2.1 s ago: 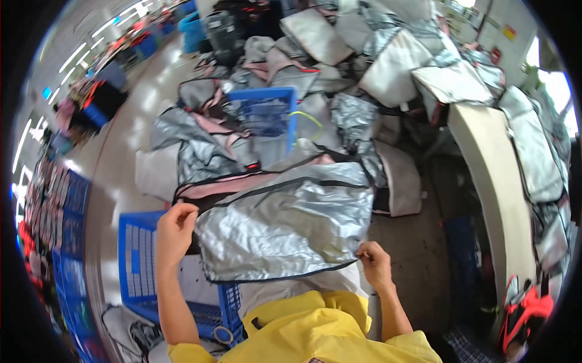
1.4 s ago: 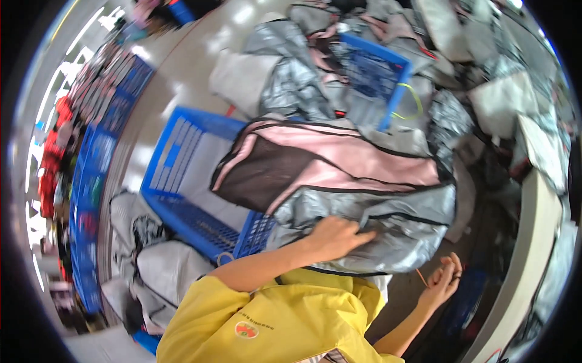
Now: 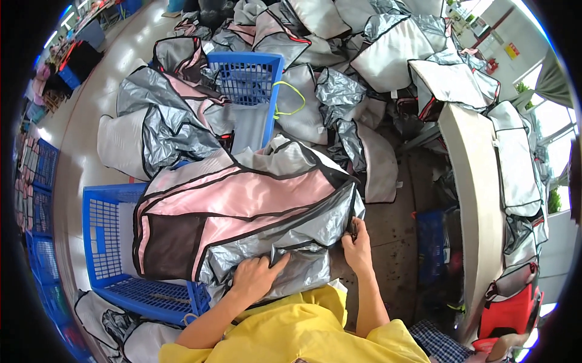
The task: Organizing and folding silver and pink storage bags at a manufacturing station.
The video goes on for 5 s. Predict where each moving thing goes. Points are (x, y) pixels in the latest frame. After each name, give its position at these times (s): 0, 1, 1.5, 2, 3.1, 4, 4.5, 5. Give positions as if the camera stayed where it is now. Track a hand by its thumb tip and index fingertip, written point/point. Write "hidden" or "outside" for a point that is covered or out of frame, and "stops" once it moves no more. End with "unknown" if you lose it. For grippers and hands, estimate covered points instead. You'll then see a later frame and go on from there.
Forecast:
silver and pink storage bag: (250, 218) (244, 214) (246, 208) (231, 220) (202, 220) (201, 221) (234, 219) (251, 213)
small black thread snips: (353, 231) hidden hidden hidden (208, 258) hidden hidden hidden
left hand: (270, 271)/(288, 256) (288, 260)/(299, 246) (296, 256)/(302, 245) (145, 263)/(164, 270) (222, 251)/(212, 246) (220, 248)/(211, 247) (215, 268)/(201, 255) (201, 281)/(188, 273)
right hand: (346, 235)/(351, 220) (320, 139)/(336, 141) (313, 143)/(334, 145) (322, 139)/(332, 137) (207, 263)/(210, 252) (203, 251)/(204, 240) (356, 131)/(357, 126) (349, 196)/(348, 177)

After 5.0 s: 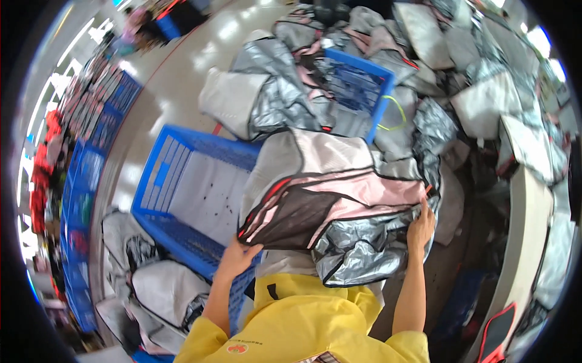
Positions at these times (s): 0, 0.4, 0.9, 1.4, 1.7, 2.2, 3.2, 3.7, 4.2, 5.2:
silver and pink storage bag: (335, 201) (344, 205) (379, 214) (307, 178) (316, 184) (336, 183) (308, 177) (310, 175) (314, 180) (339, 174)
small black thread snips: hidden hidden (503, 268) (462, 271) (439, 270) (418, 252) (384, 224) (376, 226) (387, 215) (422, 198)
left hand: (260, 245)/(247, 235) (302, 174)/(284, 156) (105, 176)/(95, 154) (213, 229)/(214, 214) (222, 225)/(212, 197) (301, 193)/(279, 165) (285, 251)/(278, 249) (321, 211)/(307, 214) (201, 135)/(220, 128) (333, 147)/(335, 150)
right hand: (420, 217)/(425, 199) (408, 212)/(410, 202) (501, 243)/(494, 241) (387, 261)/(396, 247) (443, 264)/(435, 242) (468, 314)/(488, 266) (371, 220)/(380, 221) (363, 222)/(372, 223) (376, 212)/(380, 214) (420, 186)/(407, 184)

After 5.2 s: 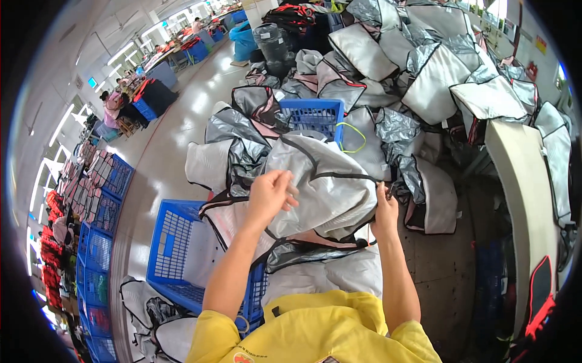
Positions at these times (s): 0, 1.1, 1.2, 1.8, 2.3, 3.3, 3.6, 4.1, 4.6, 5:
silver and pink storage bag: (305, 195) (290, 197) (289, 198) (298, 203) (291, 210) (292, 205) (296, 210) (294, 207) (298, 208) (299, 210)
small black thread snips: (388, 192) (384, 205) (383, 205) (398, 223) (395, 249) (400, 181) (412, 242) hidden hidden hidden
left hand: (289, 174)/(294, 176) (262, 164)/(261, 175) (260, 165)/(260, 176) (264, 214)/(254, 212) (248, 226)/(254, 228) (269, 254)/(274, 255) (265, 249)/(268, 249) (296, 259)/(299, 248) (268, 212)/(265, 209) (269, 222)/(266, 219)
right hand: (382, 183)/(371, 187) (371, 199)/(370, 204) (370, 200)/(368, 204) (391, 216)/(385, 223) (389, 241)/(384, 249) (391, 175)/(387, 175) (402, 242)/(396, 244) (369, 278)/(370, 273) (375, 284)/(371, 277) (381, 282)/(375, 276)

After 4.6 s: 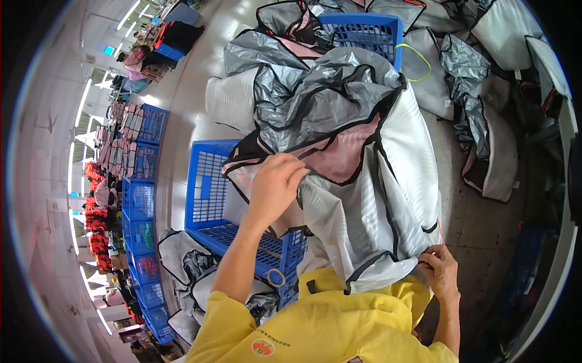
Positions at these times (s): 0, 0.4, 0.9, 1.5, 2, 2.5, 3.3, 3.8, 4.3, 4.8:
silver and pink storage bag: (346, 163) (347, 165) (342, 165) (348, 166) (343, 178) (345, 177) (340, 169) (342, 160) stops
small black thread snips: hidden hidden hidden hidden hidden hidden (422, 249) (420, 221) (412, 200) (406, 196)
left hand: (305, 172)/(301, 167) (307, 182)/(303, 178) (283, 178)/(286, 185) (315, 221)/(310, 199) (299, 280)/(298, 274) (268, 255)/(268, 251) (237, 205)/(240, 192) (395, 188)/(389, 192) (391, 191)/(388, 197) (390, 195)/(385, 199)
right hand: (424, 267)/(422, 260) (431, 268)/(427, 261) (429, 269)/(421, 259) (424, 270)/(418, 259) (416, 277)/(415, 264) (410, 272)/(421, 264) (419, 246)/(420, 238) (408, 217)/(412, 208) (407, 199)/(408, 192) (402, 197)/(404, 191)

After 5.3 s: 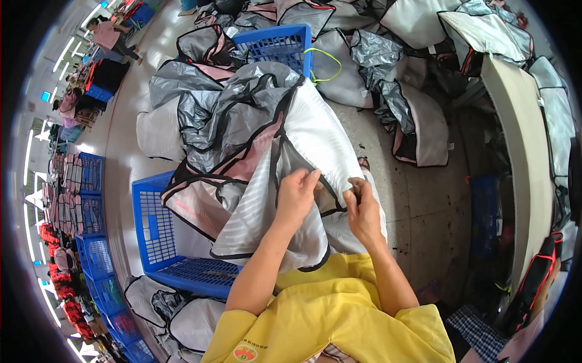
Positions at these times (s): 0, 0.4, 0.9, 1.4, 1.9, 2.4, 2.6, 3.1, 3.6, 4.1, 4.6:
silver and pink storage bag: (268, 159) (266, 158) (266, 159) (267, 159) (255, 162) (242, 178) (246, 175) (205, 181) (271, 168) (272, 166) (260, 179)
small black thread snips: (356, 192) (339, 189) (330, 182) (330, 180) hidden hidden hidden (439, 147) (377, 182) (391, 197) (330, 168)
left hand: (319, 172)/(317, 187) (313, 174)/(318, 188) (314, 174)/(318, 188) (312, 174)/(318, 187) (312, 177)/(316, 188) (213, 192)/(213, 169) (220, 204)/(221, 191) (158, 239)/(150, 245) (251, 242)/(252, 238) (254, 242)/(253, 238) (269, 248)/(265, 241)
right hand: (348, 191)/(352, 184) (337, 190)/(339, 183) (333, 186)/(334, 179) (333, 184)/(333, 176) (341, 177)/(346, 166) (269, 118)/(292, 86) (301, 121)/(311, 92) (395, 119)/(416, 71) (366, 176)/(376, 160) (380, 189)/(377, 187) (320, 164)/(320, 158)

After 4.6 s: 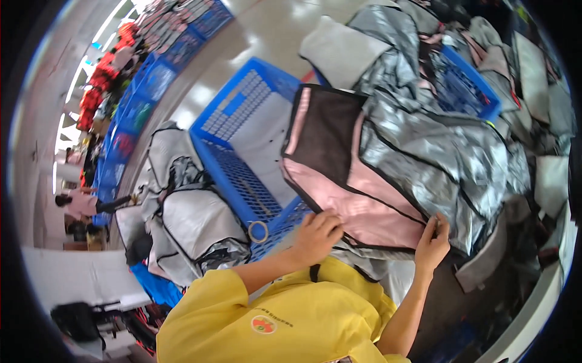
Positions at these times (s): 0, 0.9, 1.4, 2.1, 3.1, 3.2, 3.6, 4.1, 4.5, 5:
silver and pink storage bag: (387, 181) (395, 185) (391, 183) (392, 194) (422, 207) (417, 208) (407, 210) (390, 195) (388, 198) (393, 202)
small black thread snips: (436, 231) (430, 239) (427, 227) (378, 269) (363, 271) (359, 275) (371, 290) (464, 276) (444, 258) (430, 266)
left hand: (335, 236)/(338, 228) (329, 237)/(338, 227) (331, 227)/(338, 221) (363, 174)/(367, 173) (405, 170)/(426, 149) (397, 176)/(415, 150) (379, 211)/(392, 193) (387, 228)/(395, 206) (382, 228)/(390, 209) (375, 230)/(387, 212)
right hand: (434, 221)/(437, 216) (427, 232)/(437, 223) (423, 225)/(431, 226) (377, 275)/(383, 274) (368, 274)/(375, 273) (365, 279)/(371, 276) (368, 291)/(374, 287) (464, 265)/(456, 260) (437, 249)/(455, 245) (429, 256)/(440, 254)

